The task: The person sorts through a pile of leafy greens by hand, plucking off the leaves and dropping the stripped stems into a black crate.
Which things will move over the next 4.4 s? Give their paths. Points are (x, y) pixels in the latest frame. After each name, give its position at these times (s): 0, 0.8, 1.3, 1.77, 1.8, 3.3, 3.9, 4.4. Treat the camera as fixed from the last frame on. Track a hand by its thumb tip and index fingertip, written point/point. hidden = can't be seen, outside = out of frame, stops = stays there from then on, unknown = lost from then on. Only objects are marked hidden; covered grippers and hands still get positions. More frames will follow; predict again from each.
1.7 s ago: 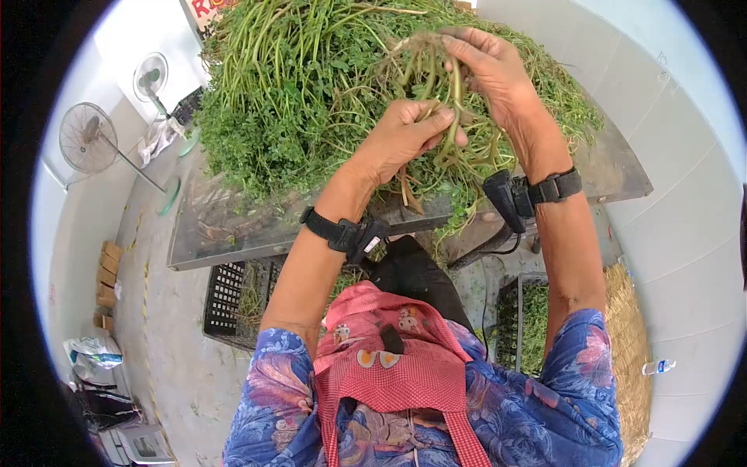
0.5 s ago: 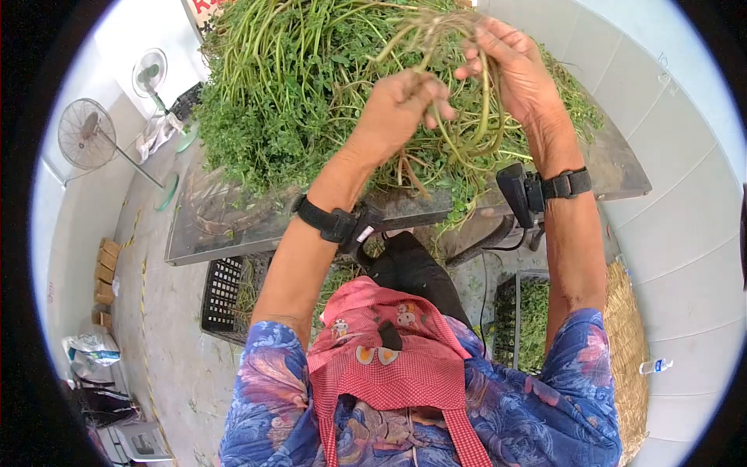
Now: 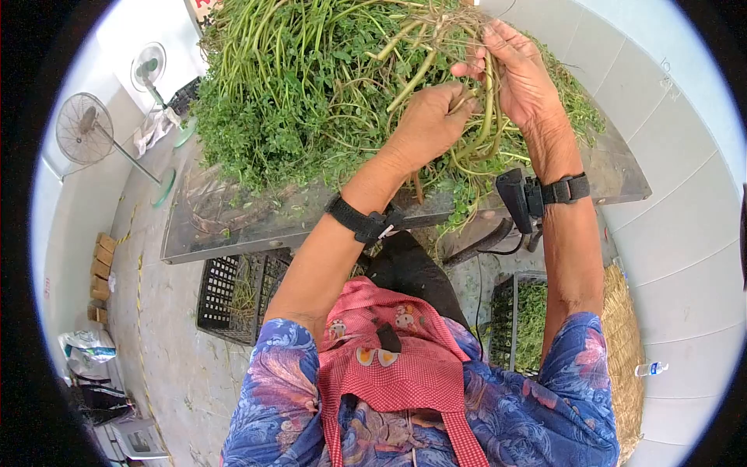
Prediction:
bunch of long green stems: (473, 142) (427, 103) (462, 67) (443, 81) (442, 82) (424, 97) (469, 106) (475, 91)
root clump with stem stubs: (455, 26) (552, 4) outside outside outside outside outside (567, 17)
left hand: (474, 110)/(463, 105) (356, 24)/(365, 46) (481, 53)/(475, 64) (452, 55)/(460, 66) (453, 56)/(461, 66) (395, 38)/(404, 55) (495, 72)/(497, 89) (482, 45)/(485, 55)
right hand: (487, 30)/(475, 32) (578, 19)/(564, 11) (544, 7)/outside (535, 12)/(529, 4) (536, 11)/(528, 3) outside (582, 12)/(571, 13) outside

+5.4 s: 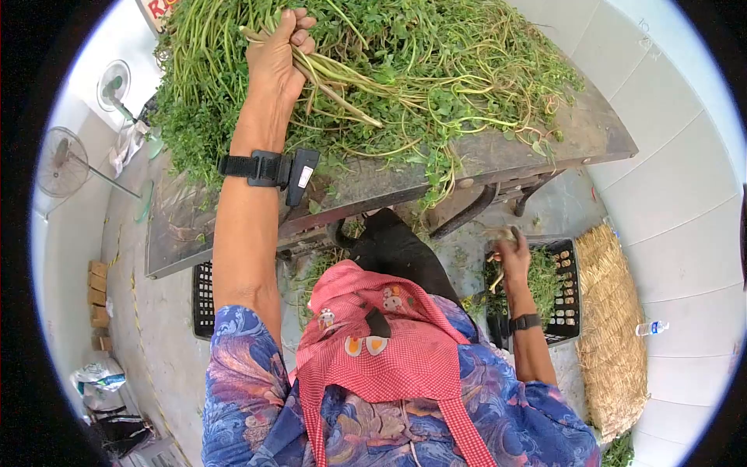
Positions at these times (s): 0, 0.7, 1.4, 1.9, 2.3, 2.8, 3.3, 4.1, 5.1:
bunch of long green stems: (341, 79) (268, 95) (252, 199) (265, 218) (280, 239) (307, 273) (319, 315) (328, 298) (337, 305)
left hand: (288, 14)/(301, 14) (127, 66)/(142, 56) (136, 187)/(144, 190) unknown
right hand: (502, 239)/(506, 229) (455, 107)/(455, 94) (457, 139)/(456, 131) unknown

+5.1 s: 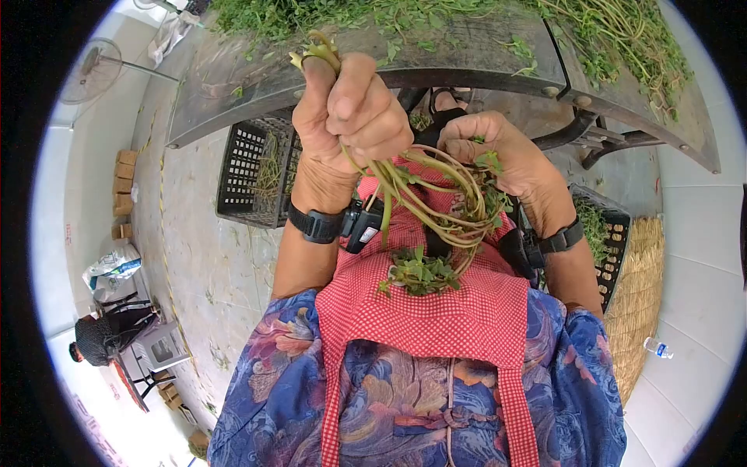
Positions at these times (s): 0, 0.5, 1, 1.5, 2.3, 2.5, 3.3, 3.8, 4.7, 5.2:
bunch of long green stems: (420, 187) (419, 183) (426, 187) (431, 180) (411, 125) (413, 124) (424, 115) (423, 99) (423, 92) (431, 95)
handful of plucked leafy sprigs: hidden hidden hidden (573, 107) (597, 135) (570, 140) (510, 149) (479, 155) (464, 192) (523, 174)
left hand: (296, 63)/(332, 116) (300, 51)/(329, 96) (323, 48)/(353, 102) (326, 37)/(351, 76) (295, 35)/(317, 52) (302, 36)/(327, 48) (324, 58)/(353, 66) (308, 58)/(331, 62) (292, 57)/(317, 60) (307, 52)/(330, 56)
right hand: (444, 152)/(437, 160) (511, 98)/(495, 106) (509, 146)/(496, 118) (564, 96)/(558, 98) (611, 110)/(595, 108) (590, 118)/(564, 102) (445, 141)/(433, 153) (481, 119)/(468, 122) (441, 164)/(433, 171) (520, 131)/(525, 163)

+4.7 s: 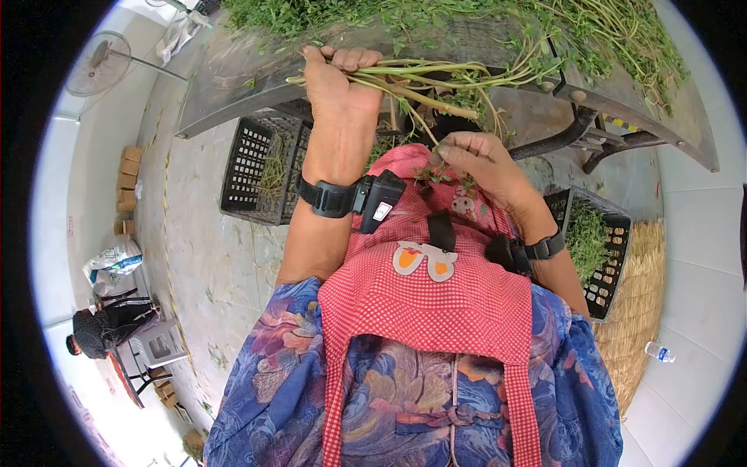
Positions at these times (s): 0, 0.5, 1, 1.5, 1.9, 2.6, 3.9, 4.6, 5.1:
bunch of long green stems: (426, 84) (434, 88) (420, 85) (433, 100) (426, 114) (417, 88) (420, 113) (438, 150) (451, 160)
handful of plucked leafy sprigs: (465, 177) (520, 158) (531, 233) (460, 169) (443, 175) (469, 187) (626, 195) hidden hidden
left hand: (305, 51)/(329, 53) (319, 46)/(341, 49) (309, 49)/(328, 55) (323, 55)/(352, 64) (319, 61)/(353, 73) (298, 56)/(314, 65) (298, 50)/(315, 65) (441, 50)/(468, 63) (448, 53)/(475, 74)
right hand: (443, 151)/(435, 158) (516, 117)/(522, 147) (534, 198)/(521, 236) (442, 136)/(441, 113) (428, 141)/(432, 122) (461, 149)/(448, 141) (648, 153)/(635, 146) (509, 163)/(504, 172) (506, 124)/(497, 146)

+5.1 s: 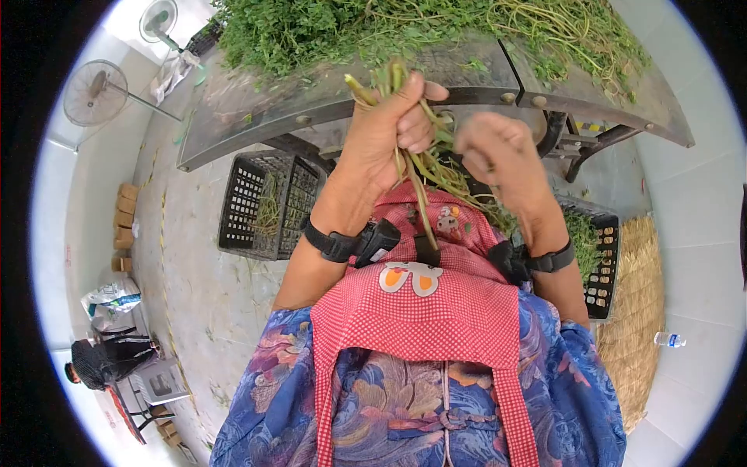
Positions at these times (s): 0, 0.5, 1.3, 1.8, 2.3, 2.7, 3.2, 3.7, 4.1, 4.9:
bunch of long green stems: (423, 163) (412, 155) (407, 158) (408, 154) (413, 154) (420, 162) (433, 173) (424, 178) (424, 172) (418, 160)
handful of plucked leafy sprigs: hidden (507, 170) (506, 160) (505, 146) (504, 134) (587, 162) hidden hidden hidden hidden
left hand: (411, 76)/(434, 90) (365, 58)/(388, 80) (372, 65)/(400, 93) (360, 63)/(389, 93) (366, 67)/(383, 108) (332, 65)/(337, 125) (320, 68)/(319, 132) (319, 73)/(322, 136) (311, 60)/(318, 120) (319, 52)/(328, 105)
right hand: (466, 127)/(462, 149) (490, 141)/(475, 132) (493, 120)/(479, 124) (454, 155)/(452, 146) (479, 130)/(479, 125) (603, 147)/(599, 152) (565, 168)/(557, 149) (487, 125)/(474, 129) (496, 186)/(477, 171) (468, 192)/(457, 175)

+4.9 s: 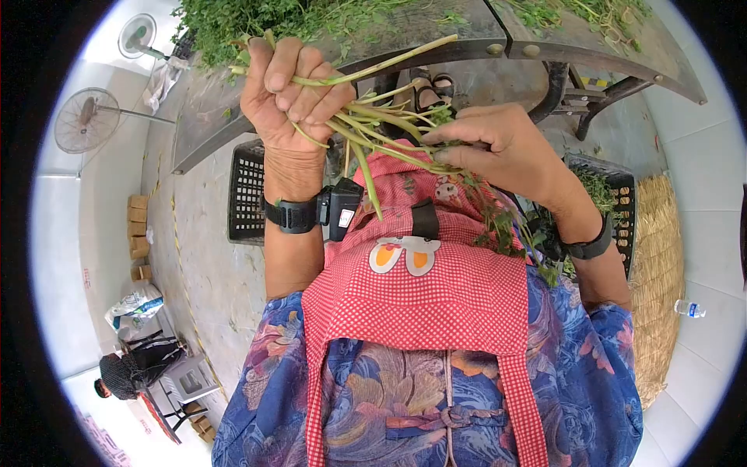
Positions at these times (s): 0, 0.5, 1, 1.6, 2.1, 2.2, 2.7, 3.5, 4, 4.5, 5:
bunch of long green stems: (379, 128) (381, 132) (384, 141) (382, 132) (384, 135) (390, 133) (387, 121) (379, 133) (371, 141) (376, 132) (376, 129)
small plucked leafy sprig: hidden (516, 75) (470, 156) hidden hidden hidden hidden hidden hidden hidden hidden
handful of plucked leafy sprigs: hidden hidden hidden hidden hidden hidden hidden (464, 136) (508, 126) (488, 153) (531, 170)
left hand: (249, 40)/(267, 90) (252, 42)/(267, 91) (265, 43)/(279, 91) (255, 42)/(267, 92) (265, 35)/(276, 77) (284, 32)/(295, 67) (301, 33)/(318, 55) (283, 31)/(296, 65) (273, 36)/(283, 79) (277, 30)/(289, 67) (290, 32)/(301, 59)
right hand: (448, 157)/(435, 139) (541, 57)/(527, 61) (443, 165)/(440, 154) (610, 159)/(621, 137) (486, 175)/(472, 154) (494, 171)/(485, 156) (488, 123)/(494, 126) (439, 141)/(435, 135) (491, 99)/(481, 105) (460, 158)/(454, 156) (513, 115)/(501, 116)

